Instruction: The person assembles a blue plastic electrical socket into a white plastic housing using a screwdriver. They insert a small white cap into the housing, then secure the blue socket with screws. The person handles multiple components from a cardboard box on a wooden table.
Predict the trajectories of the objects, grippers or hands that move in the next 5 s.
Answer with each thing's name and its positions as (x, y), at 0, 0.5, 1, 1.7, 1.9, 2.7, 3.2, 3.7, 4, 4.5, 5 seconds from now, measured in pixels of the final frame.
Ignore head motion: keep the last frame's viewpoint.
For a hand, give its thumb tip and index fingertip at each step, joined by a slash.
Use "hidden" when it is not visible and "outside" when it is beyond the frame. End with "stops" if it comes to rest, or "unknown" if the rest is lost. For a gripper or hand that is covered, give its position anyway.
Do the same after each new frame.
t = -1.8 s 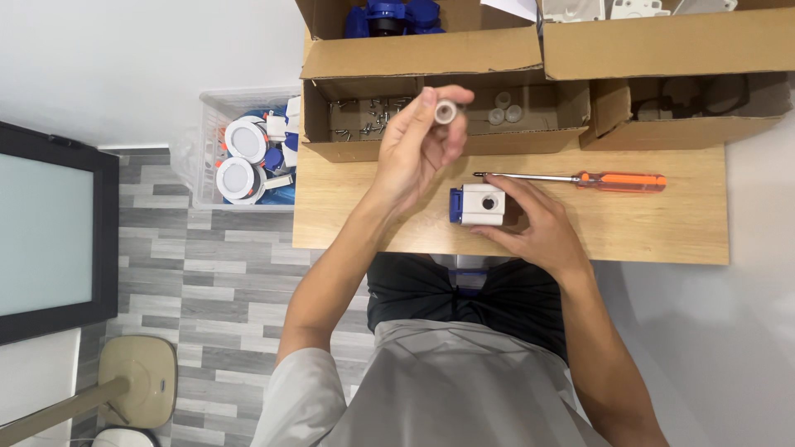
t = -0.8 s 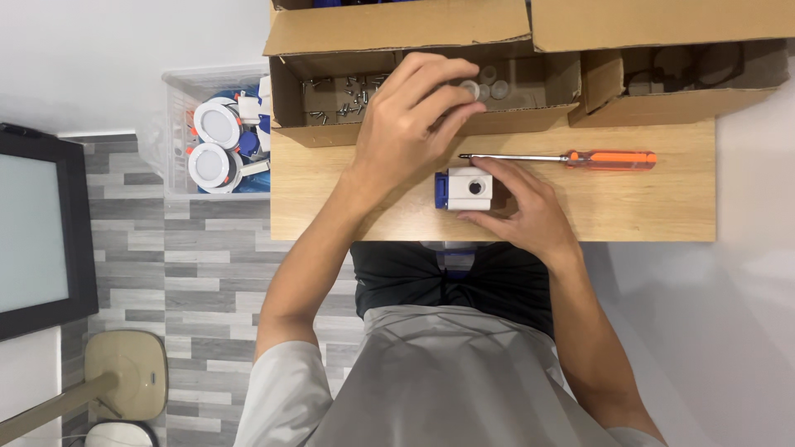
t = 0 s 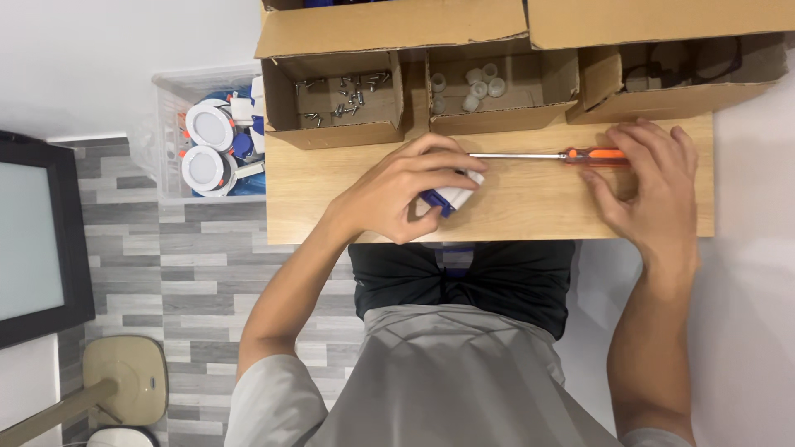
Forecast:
white housing with blue socket: (452, 190) (436, 193) (442, 199) stops
orange-handled screwdriver: (571, 155) (587, 188) (597, 247) (580, 244) (577, 245) (570, 249) stops
left hand: (438, 208)/(477, 188) (461, 229)/(452, 183) (459, 221)/(459, 183) stops
right hand: (584, 168)/(605, 138) (616, 200)/(633, 191) (659, 263)/(654, 247) (633, 255)/(634, 244) (628, 263)/(631, 247) (610, 252)/(606, 242) (625, 241)/(600, 260) (603, 271)/(615, 259) (615, 244)/(597, 253) (602, 270)/(612, 264) (616, 261)/(610, 251)

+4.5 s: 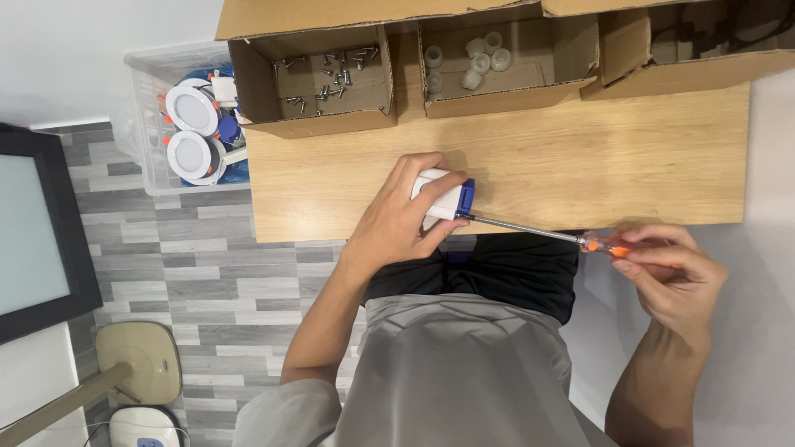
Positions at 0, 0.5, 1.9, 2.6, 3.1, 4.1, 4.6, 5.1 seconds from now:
orange-handled screwdriver: (584, 242) (584, 244) (583, 246) (587, 248) (592, 245) (602, 247) (613, 242) (619, 227)
small metal screw: hidden hidden hidden (460, 216) (460, 216) (464, 213) (372, 128) hidden
left hand: (464, 217)/(462, 177) (465, 217)/(461, 177) (464, 216)/(462, 175) (452, 216)/(461, 176) (452, 217)/(459, 175) (470, 216)/(467, 192) (372, 132)/(363, 126) (347, 128)/(333, 121)
right hand: (617, 263)/(629, 257) (633, 254)/(627, 243) (635, 244)/(622, 245) (642, 243)/(627, 247) (624, 271)/(644, 261) (639, 269)/(652, 265) (651, 271)/(662, 261) (678, 258)/(685, 241)

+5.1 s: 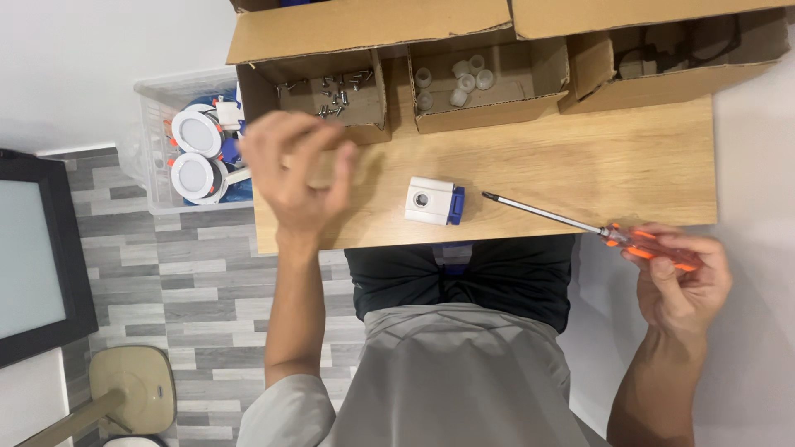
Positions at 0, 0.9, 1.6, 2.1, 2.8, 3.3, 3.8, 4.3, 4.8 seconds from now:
orange-handled screwdriver: (604, 232) (589, 239) (576, 243) stops
left hand: (347, 139)/(334, 133) (452, 219)/(446, 197) (463, 238)/(458, 197) (460, 232)/(461, 197) stops
right hand: (659, 259)/(665, 243) (657, 255)/(648, 238) (648, 253)/(623, 237) (602, 265)/(618, 252) (603, 264)/(611, 253) (613, 252)/(610, 243) (627, 243)/(605, 242) (606, 262)/(618, 254) (612, 255)/(614, 247)

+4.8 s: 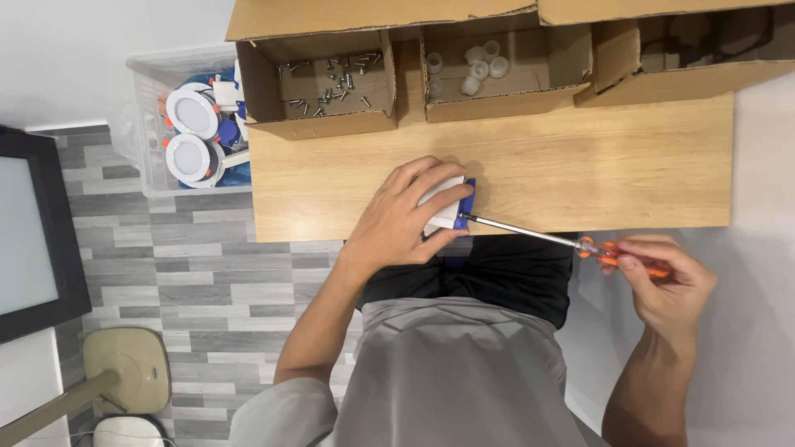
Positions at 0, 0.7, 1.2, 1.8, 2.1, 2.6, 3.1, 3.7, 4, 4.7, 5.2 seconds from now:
orange-handled screwdriver: (581, 246) (581, 249) (584, 246) (586, 242) (584, 245) (593, 246) (612, 239) (614, 231) (621, 233) (604, 243) (596, 240)
small metal screw: hidden hidden hidden (462, 215) (462, 215) (465, 216) (425, 155) hidden hidden hidden hidden
left hand: (466, 227)/(469, 191) (466, 230)/(469, 192) (458, 219)/(476, 185) (455, 213)/(476, 183) (454, 213)/(477, 184) (466, 213)/(479, 187) (413, 159)/(420, 159) (473, 222)/(456, 166) (479, 232)/(468, 177) (470, 219)/(471, 204) (469, 220)/(475, 206)
right hand: (621, 255)/(623, 247) (620, 259)/(627, 252) (647, 250)/(623, 235) (617, 266)/(633, 263) (633, 244)/(617, 243) (626, 270)/(635, 267) (654, 269)/(664, 263) (676, 250)/(682, 239) (699, 251)/(692, 240) (675, 259)/(675, 244) (667, 255)/(666, 240)

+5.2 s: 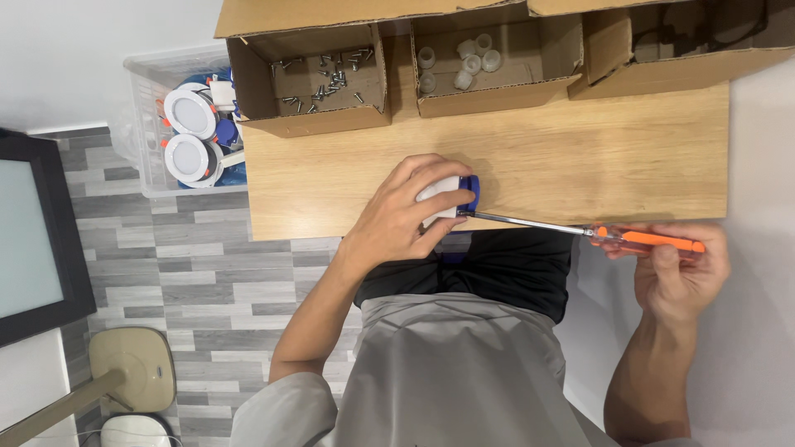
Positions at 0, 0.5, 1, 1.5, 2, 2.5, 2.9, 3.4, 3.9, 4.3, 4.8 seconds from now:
right hand: (665, 247)/(664, 231) (631, 255)/(644, 237) (670, 251)/(624, 226) (626, 256)/(643, 250) (626, 247)/(629, 238) (629, 234)/(622, 230) (623, 257)/(635, 227) (624, 254)/(639, 243) (626, 245)/(628, 236) (648, 256)/(633, 218) (626, 247)/(637, 240)

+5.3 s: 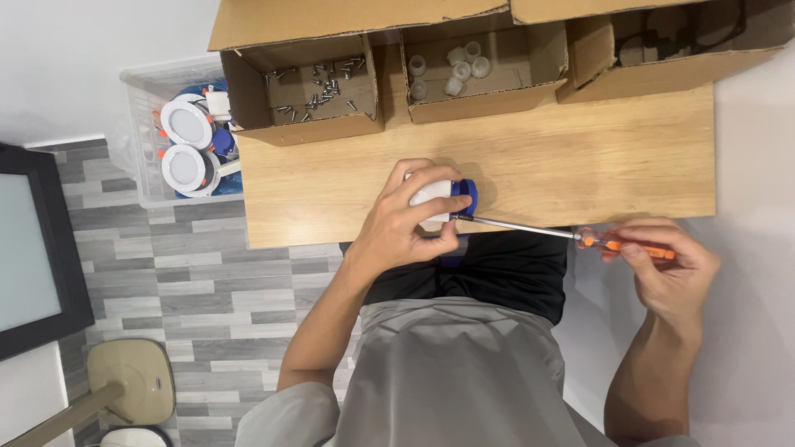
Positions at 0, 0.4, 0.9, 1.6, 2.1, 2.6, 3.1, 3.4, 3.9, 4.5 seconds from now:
orange-handled screwdriver: (580, 236) (592, 238) (612, 235) (628, 215) (614, 225) (599, 229) (590, 231) (582, 235) (583, 240) (576, 232)
left hand: (446, 212)/(466, 203) (457, 212)/(466, 203) (464, 211)/(458, 206) (418, 174)/(402, 158) (473, 224)/(454, 177) (470, 228)/(456, 203) (458, 225)/(461, 209) (457, 226)/(464, 210) (459, 226)/(465, 212) (457, 232)/(463, 218)
right hand: (623, 243)/(622, 234) (625, 255)/(637, 253) (647, 256)/(665, 251) (666, 248)/(686, 235) (690, 240)/(685, 225) (669, 242)/(668, 226) (660, 237)/(650, 225) (647, 238)/(640, 234) (624, 266)/(643, 245) (615, 250)/(629, 238)

